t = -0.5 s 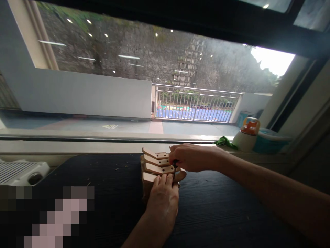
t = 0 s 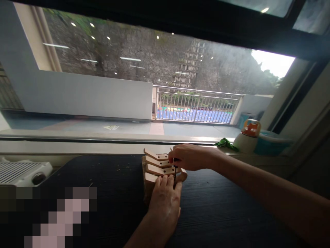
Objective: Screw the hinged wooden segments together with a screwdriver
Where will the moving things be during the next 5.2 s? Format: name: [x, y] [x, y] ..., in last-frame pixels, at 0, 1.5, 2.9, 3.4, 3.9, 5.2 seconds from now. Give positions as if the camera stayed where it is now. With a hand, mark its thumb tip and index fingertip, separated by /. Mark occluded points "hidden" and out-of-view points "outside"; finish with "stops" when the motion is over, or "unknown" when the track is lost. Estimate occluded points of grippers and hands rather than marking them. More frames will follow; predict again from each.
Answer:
left hand: [181, 208]/[181, 182] [181, 210]/[181, 181] outside outside/[46, 245] [145, 208]/[143, 181] [189, 199]/[181, 177]
right hand: [176, 162]/[173, 166] [181, 161]/[181, 164] unknown

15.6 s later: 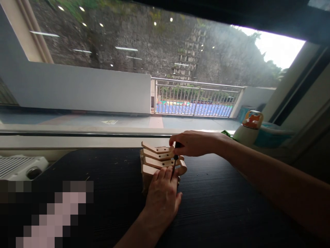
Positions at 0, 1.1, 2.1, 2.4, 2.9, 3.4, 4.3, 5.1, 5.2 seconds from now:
right hand: [175, 151]/[172, 149] [178, 151]/[175, 153] [176, 150]/[176, 151] [179, 147]/[180, 148] [180, 152]/[179, 153] [175, 153]/[176, 155] stops

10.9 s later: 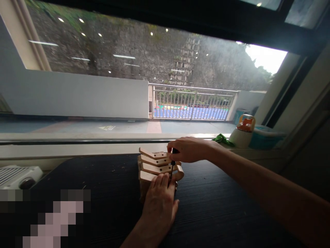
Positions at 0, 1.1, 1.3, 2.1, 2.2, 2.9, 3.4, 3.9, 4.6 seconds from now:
small screwdriver with black and red handle: [173, 163] [173, 163] [171, 167] [173, 163] [174, 164] [164, 153] [162, 152] stops
left hand: [177, 199]/[176, 177] [175, 195]/[178, 179] [175, 196]/[179, 180] [172, 195]/[178, 177] [172, 195]/[178, 177] [159, 175]/[167, 165] [159, 183]/[165, 168] stops
right hand: [172, 157]/[171, 157] [173, 157]/[169, 158] [171, 158]/[168, 158] [172, 157]/[171, 156] [171, 157]/[170, 155] [162, 145]/[161, 145] [159, 147]/[157, 145] [159, 147]/[155, 141] [160, 144]/[156, 141]

